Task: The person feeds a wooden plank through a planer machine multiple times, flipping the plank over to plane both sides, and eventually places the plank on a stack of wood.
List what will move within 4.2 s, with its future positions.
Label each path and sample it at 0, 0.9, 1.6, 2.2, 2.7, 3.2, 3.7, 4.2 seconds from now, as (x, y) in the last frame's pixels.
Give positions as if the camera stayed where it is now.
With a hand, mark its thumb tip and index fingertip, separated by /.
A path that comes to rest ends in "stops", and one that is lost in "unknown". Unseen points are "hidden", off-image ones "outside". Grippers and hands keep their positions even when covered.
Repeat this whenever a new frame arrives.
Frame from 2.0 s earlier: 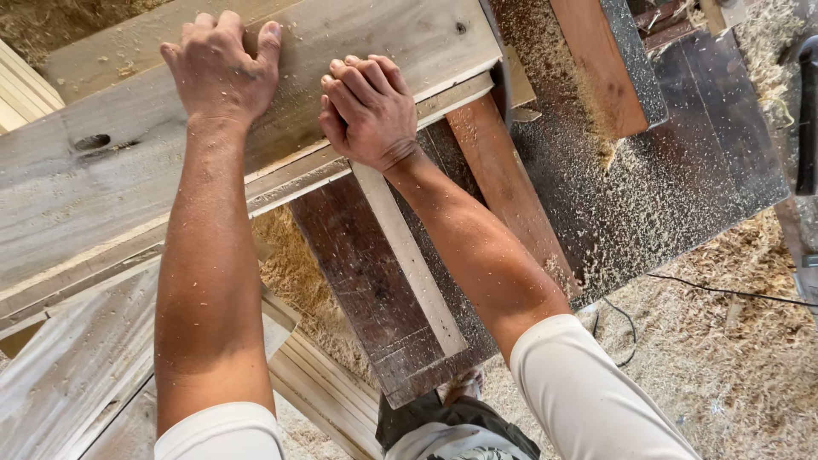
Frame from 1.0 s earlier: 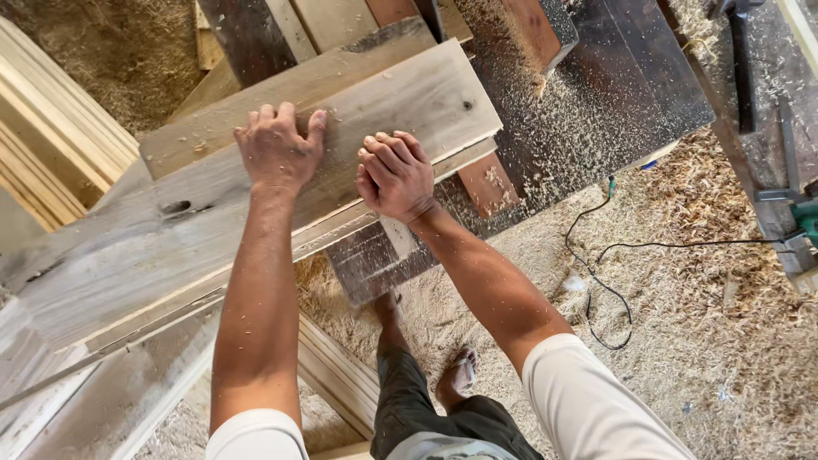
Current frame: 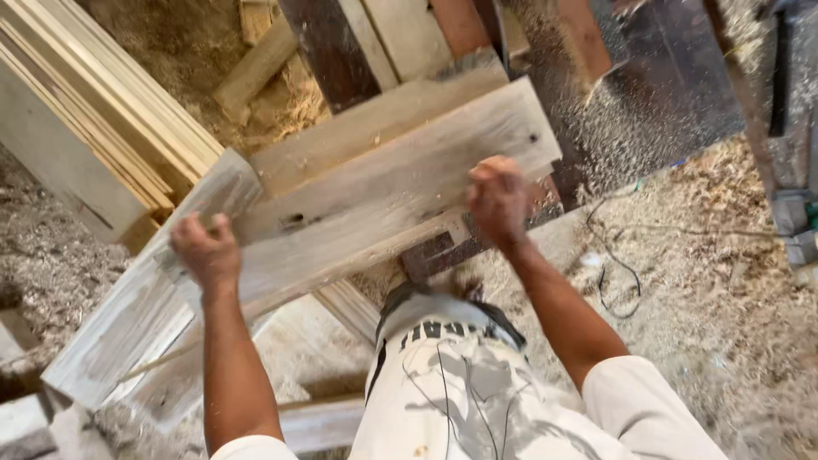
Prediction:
pale plank with dark knots: (364, 204) (377, 210) (417, 281) (516, 362) (513, 382) (508, 434) (381, 396) (369, 373)
left hand: (221, 217)/(202, 214) (152, 252)/(180, 252) (146, 386)/(156, 367) outside outside outside (249, 431)/(252, 435) (448, 395)/(461, 397)
right hand: (473, 181)/(473, 172) (562, 160)/(555, 155) (642, 209)/(624, 206) (608, 236)/(591, 234) (542, 254)/(539, 255) (545, 319)/(549, 320) (498, 392)/(496, 391) (456, 360)/(461, 342)

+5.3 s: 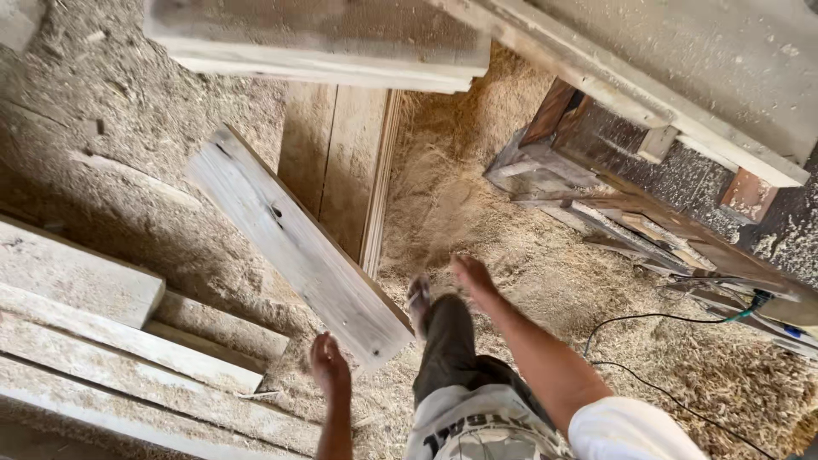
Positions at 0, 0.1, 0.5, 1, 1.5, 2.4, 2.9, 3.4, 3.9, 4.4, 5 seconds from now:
brownish sawdust-covered plank: (320, 23) (320, 23) (320, 23) (310, 37) (302, 188) (534, 53) outside outside (599, 5) (577, 22) (589, 43)
left hand: (327, 330)/(328, 326) (335, 312)/(337, 308) (347, 137)/(356, 141) (274, 50)/(301, 62) (281, 202)/(260, 212) (442, 28)/(417, 23) outside outside outside outside outside
right hand: (448, 251)/(449, 259) (459, 217)/(456, 230) (495, 76)/(493, 89) (476, 114)/(471, 132) (465, 237)/(471, 252) (701, 230)/(660, 235) (766, 171)/(715, 177) (793, 168)/(752, 165) (792, 162)/(750, 167) (805, 156)/(769, 163) (784, 171)/(767, 168)

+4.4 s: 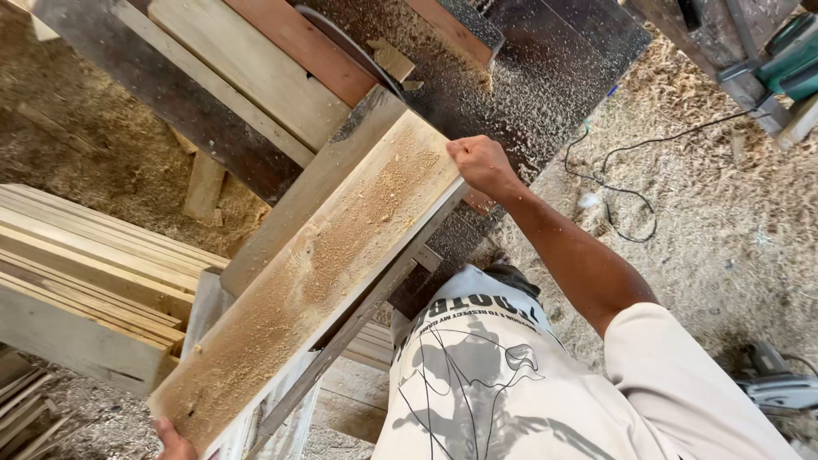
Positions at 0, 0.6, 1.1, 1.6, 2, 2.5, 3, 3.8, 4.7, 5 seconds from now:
brownish sawdust-covered plank: (313, 281) (328, 269) (330, 265) (335, 263) (333, 263) (334, 265) (339, 258) (333, 255) (331, 264) (324, 265)
left hand: (164, 400)/(194, 408) (181, 422)/(220, 436) (181, 417)/(220, 436) (196, 416)/(228, 431) (195, 419)/(219, 444) (208, 401)/(190, 413) (329, 205)/(291, 195) (327, 199)/(312, 214) (336, 202)/(322, 200) (325, 191)/(313, 197)
right hand: (447, 142)/(445, 149) (454, 141)/(449, 137) (464, 145)/(455, 141) (470, 143)/(458, 138) (470, 143)/(460, 139) (470, 143)/(461, 141) (462, 144)/(454, 139) (458, 149)/(449, 141) (462, 150)/(453, 141) (398, 220)/(394, 200)

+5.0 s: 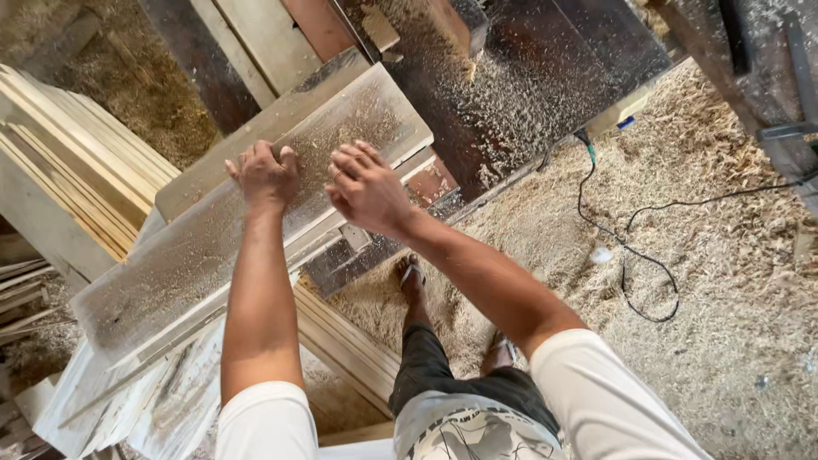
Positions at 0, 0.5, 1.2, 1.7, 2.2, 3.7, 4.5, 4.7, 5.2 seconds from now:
brownish sawdust-covered plank: (256, 215) (252, 213) (229, 198) (211, 203) (207, 193) (192, 141) (180, 131) (188, 156) (234, 232)
wooden sliding saw sled: (262, 130) (264, 134) (248, 115) (237, 107) (235, 95) (206, 78) (216, 46) (232, 68) (280, 130)
left hand: (283, 146)/(274, 150) (289, 145)/(281, 146) (287, 112)/(272, 125) (283, 98)/(270, 114) (275, 86)/(264, 102) (244, 42)/(234, 59) (234, 30)/(222, 43) (251, 54)/(236, 67) (305, 138)/(288, 147)
right hand: (331, 186)/(336, 167) (318, 187)/(325, 173) (301, 157)/(307, 148) (296, 144)/(298, 133) (290, 130)/(293, 120) (255, 84)/(266, 76) (248, 68)/(254, 61) (264, 93)/(269, 84) (320, 182)/(323, 172)

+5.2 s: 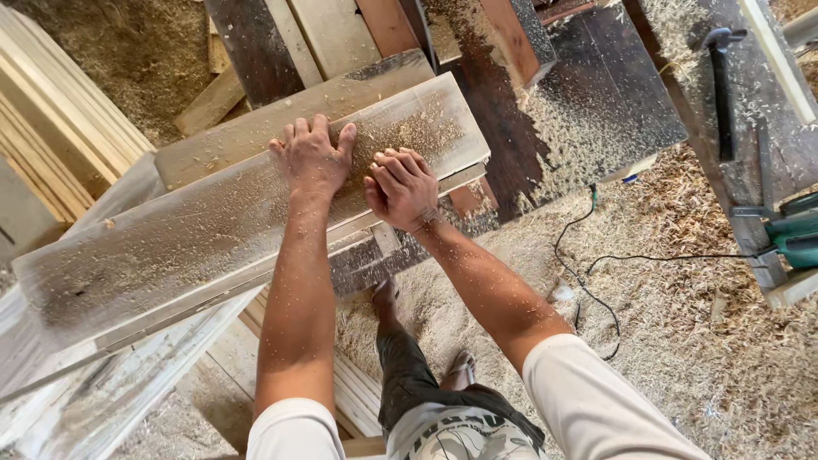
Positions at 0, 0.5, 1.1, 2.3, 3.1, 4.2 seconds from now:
brownish sawdust-covered plank: (256, 211) (279, 208) (301, 213) (478, 445) outside outside
wooden sliding saw sled: (294, 112) (320, 154) stops
left hand: (351, 127)/(325, 131) (189, 170)/(171, 159) (34, 259)/(72, 289) outside outside outside
right hand: (370, 176)/(374, 166) (434, 190)/(436, 171) (495, 146)/(494, 155) (544, 335)/(547, 315) outside (455, 403)/(463, 419)

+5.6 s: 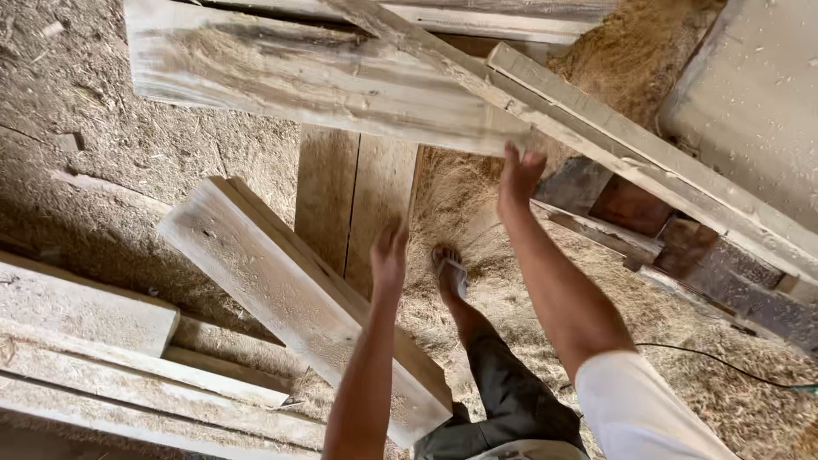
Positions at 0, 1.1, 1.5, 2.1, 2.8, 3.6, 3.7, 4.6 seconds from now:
pale plank with dark streak: (332, 77) (437, 301) (467, 364) (805, 285) (807, 136) outside outside (718, 136)
left hand: (404, 219)/(402, 209) (370, 283)/(392, 249) (412, 380)/(431, 360) (712, 302)/(697, 267) (727, 125)/(662, 121) (746, 137)/(716, 178) (724, 136)/(696, 188) outside
right hand: (507, 129)/(531, 140) (592, 434)/(605, 397) outside outside outside outside outside outside

